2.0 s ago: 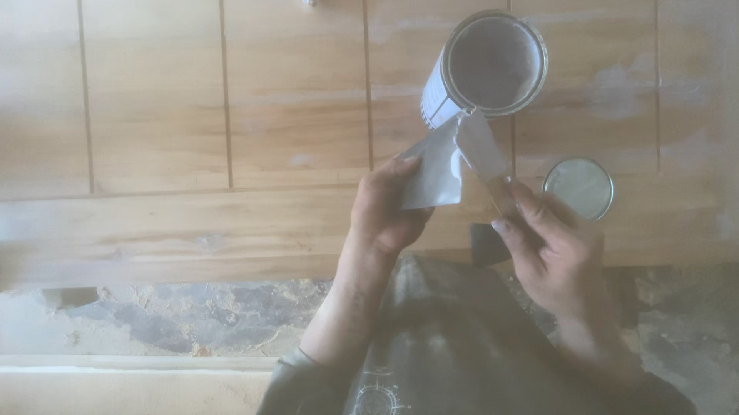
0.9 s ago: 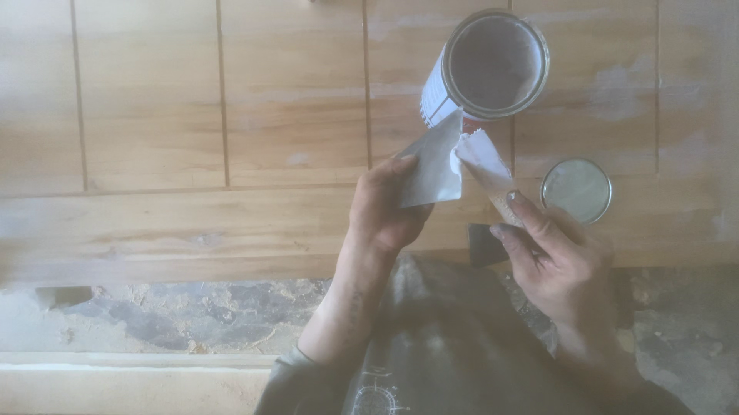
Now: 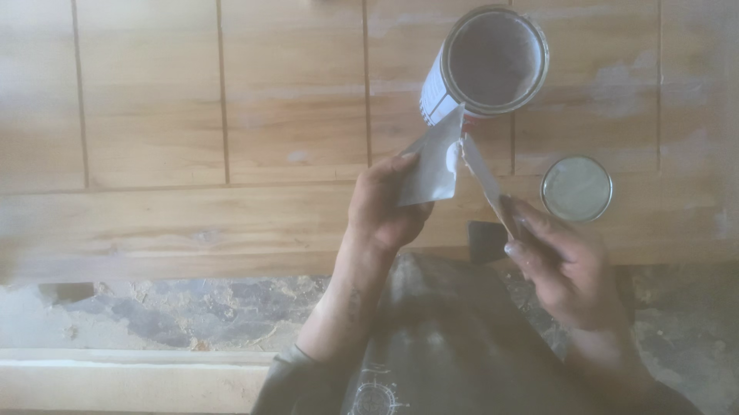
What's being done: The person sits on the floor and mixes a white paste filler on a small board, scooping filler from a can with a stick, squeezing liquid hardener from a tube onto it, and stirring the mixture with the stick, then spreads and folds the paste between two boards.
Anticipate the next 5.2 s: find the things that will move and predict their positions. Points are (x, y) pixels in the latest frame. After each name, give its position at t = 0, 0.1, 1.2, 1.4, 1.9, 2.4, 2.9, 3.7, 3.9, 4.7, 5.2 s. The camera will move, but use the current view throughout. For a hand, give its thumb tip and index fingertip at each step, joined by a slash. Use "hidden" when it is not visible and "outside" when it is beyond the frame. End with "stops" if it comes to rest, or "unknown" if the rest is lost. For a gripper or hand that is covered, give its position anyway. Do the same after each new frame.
metal mixing plate: (430, 166) (434, 167) (421, 161) (429, 164) (415, 160) (393, 157) (378, 167) (366, 160) (367, 148) (419, 91) (432, 93)
wooden stir stick: (501, 210) (496, 213) (519, 224) (520, 219) (540, 183) (570, 80) (510, 75) (507, 102) (522, 102) (562, 99) (553, 109)
left hand: (406, 156)/(438, 140) (408, 157)/(438, 143) (394, 153)/(420, 136) (403, 151)/(429, 137) (389, 152)/(403, 137) (374, 156)/(378, 149) (352, 165)/(353, 152) (337, 157)/(345, 152) (336, 153)/(346, 142) (425, 107)/(421, 91) (435, 117)/(429, 98)
right hand: (511, 247)/(508, 198) (507, 242)/(500, 196) (536, 241)/(517, 202) (546, 235)/(516, 200) (551, 217)/(550, 180) (582, 93)/(573, 66) (533, 74)/(542, 86) (508, 105)/(499, 95) (537, 105)/(521, 94) (580, 120)/(581, 98) (562, 133)/(561, 108)

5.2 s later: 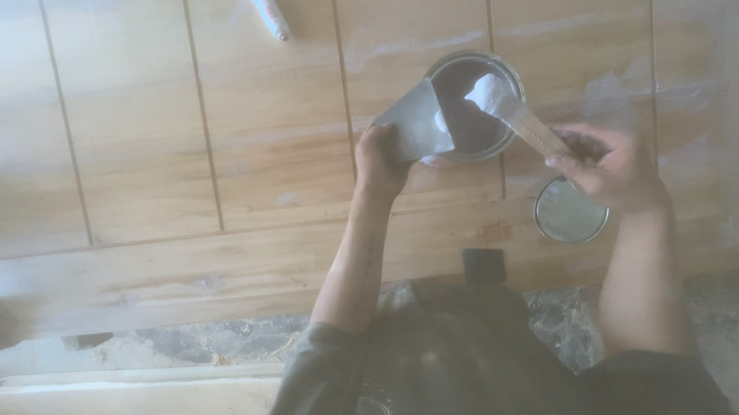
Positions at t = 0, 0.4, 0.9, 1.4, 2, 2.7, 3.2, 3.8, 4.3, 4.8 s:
metal mixing plate: (416, 124) (441, 123) (488, 136) (481, 158) (470, 166) (463, 163) (465, 167) (462, 160) (459, 162) (465, 183)
wooden stir stick: (539, 135) (551, 140) (567, 161) (563, 210) (555, 240) (559, 234) (558, 240) (566, 237) (591, 249) (571, 239)
left hand: (420, 148)/(412, 130) (432, 143)/(428, 127) (443, 127)/(478, 85) (440, 149)/(467, 114) (427, 155)/(460, 125) (426, 155)/(459, 132) (427, 152)/(458, 133) (422, 150)/(453, 132) (421, 154)/(450, 131) (424, 166)/(459, 142)
right hand: (550, 161)/(548, 133) (584, 164)/(582, 144) (585, 166)/(584, 171) (590, 222)/(571, 218) (576, 253)/(563, 249) (588, 275)/(586, 264) (575, 266)/(566, 251) (582, 264)/(578, 247) (618, 273)/(616, 239) (613, 268)/(597, 234)

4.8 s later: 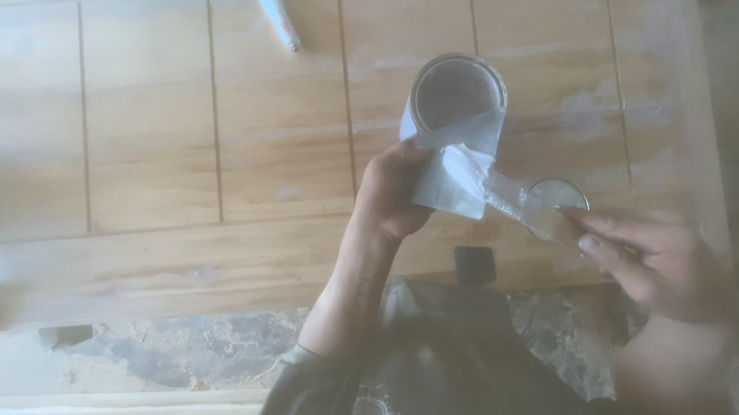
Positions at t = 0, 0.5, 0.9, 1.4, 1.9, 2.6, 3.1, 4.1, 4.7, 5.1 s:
metal mixing plate: (455, 165) (455, 164) (411, 145) (371, 154) (363, 157) (386, 132) (411, 119) (451, 123) (444, 131) (445, 131)
wooden stir stick: (554, 224) (550, 221) (544, 167) (488, 124) (463, 130) (517, 123) (533, 118) (518, 153) (537, 174) (545, 171)
left hand: (418, 147)/(450, 130) (422, 148)/(454, 132) (379, 142)/(389, 130) (342, 156)/(344, 149) (328, 159)/(338, 154) (351, 122)/(364, 112) (405, 110)/(405, 103) (399, 115)/(435, 84) (400, 120)/(432, 101) (400, 119)/(433, 103)
right hand: (593, 248)/(577, 218) (585, 239)/(568, 208) (570, 191)/(562, 160) (504, 128)/(506, 130) (472, 129)/(462, 130) (546, 125)/(538, 116) (552, 131)/(552, 126) (530, 169)/(528, 140) (558, 207)/(550, 177) (551, 196)/(555, 165)

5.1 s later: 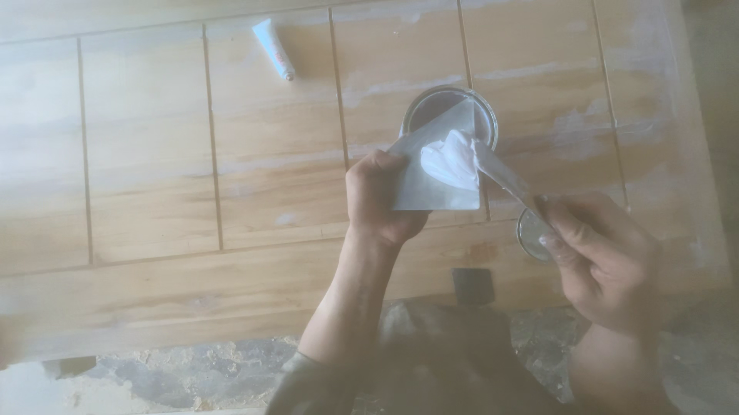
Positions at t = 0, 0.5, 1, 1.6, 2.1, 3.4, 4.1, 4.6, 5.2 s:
metal mixing plate: (438, 164) (425, 170) (419, 168) (416, 171) (420, 168) (423, 176) (408, 174) (418, 177) (413, 198)
wooden stir stick: (536, 207) (507, 216) (516, 217) (490, 211) (491, 212) (483, 230) (478, 234) (491, 228) (512, 240)
left hand: (393, 154)/(425, 137) (383, 161)/(413, 141) (379, 158)/(410, 141) (377, 159)/(406, 143) (384, 159)/(418, 140) (380, 171)/(411, 151) (367, 170)/(394, 154) (405, 195)/(403, 178) (367, 193)/(379, 179)
right hand: (543, 230)/(544, 202) (521, 243)/(515, 214) (533, 246)/(529, 218) (496, 241)/(496, 207) (504, 244)/(504, 211) (485, 269)/(489, 234) (488, 272)/(487, 243) (494, 265)/(498, 230) (526, 270)/(506, 240)

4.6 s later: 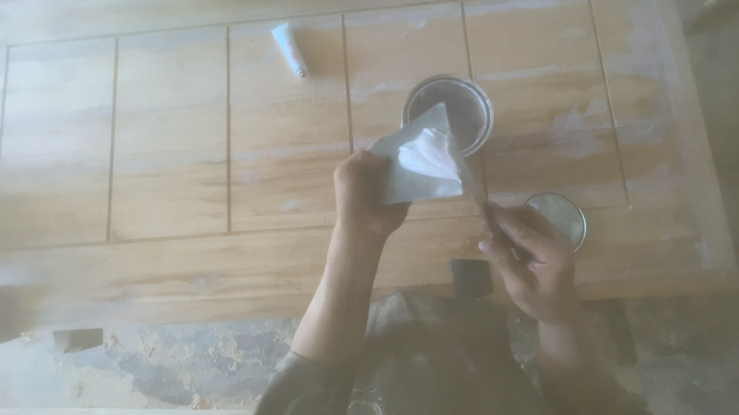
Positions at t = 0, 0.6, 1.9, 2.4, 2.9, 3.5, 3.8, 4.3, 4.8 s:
metal mixing plate: (417, 161) (413, 174) (396, 231) (373, 241) (355, 239) (358, 229) (365, 228) (408, 191) (462, 146)
wooden stir stick: (485, 207) (510, 224) (604, 201) (568, 64) (505, 71) (453, 83) (447, 87) (450, 92) (450, 92)
round metal can lid: (557, 221) (557, 221) (556, 221) (505, 104) (470, 116) (453, 117) stops
left hand: (404, 179)/(403, 162) (366, 169)/(378, 157) (365, 241)/(378, 221) (354, 241)/(370, 223) (336, 244)/(350, 233) (337, 239)/(351, 223) (342, 242)/(356, 221) (382, 215)/(392, 190) (445, 160)/(450, 149)
right hand: (486, 239)/(490, 203) (519, 251)/(501, 224) (593, 205)/(601, 204) (559, 75)/(558, 81) (513, 88)/(517, 91) (459, 95)/(467, 76) (483, 102)/(498, 82) (498, 194)/(510, 190) (495, 206)/(503, 200)

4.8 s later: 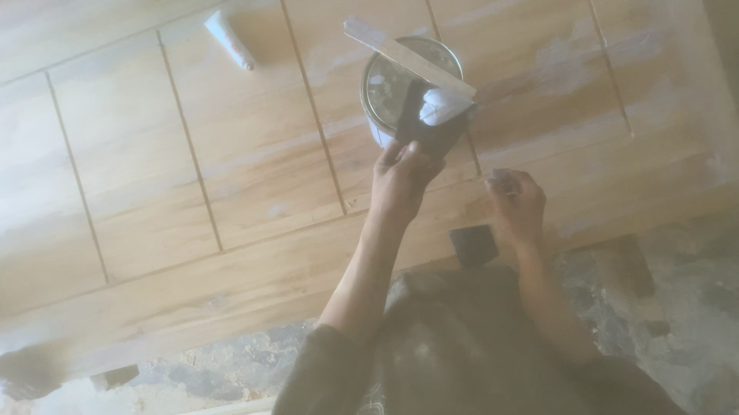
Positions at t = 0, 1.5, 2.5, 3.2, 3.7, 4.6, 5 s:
white hardener tube: (229, 40) (229, 40) (229, 44) (284, 144) (352, 228) (331, 217) (323, 258)
small black scraper: (473, 246) (473, 246) (534, 276) (527, 293) (502, 265) (443, 197) (424, 223)
left hand: (421, 134)/(425, 118) (375, 149)/(393, 153) (243, 45)/(240, 17) (309, 135)/(297, 125) (352, 186)/(355, 170) (348, 216)/(345, 194) (354, 243)/(339, 221)
right hand: (485, 169)/(493, 159) (465, 187)/(477, 173) (519, 257)/(566, 266) (522, 274)/(537, 268) (467, 193)/(474, 173) (446, 178)/(443, 156) (430, 209)/(436, 180)

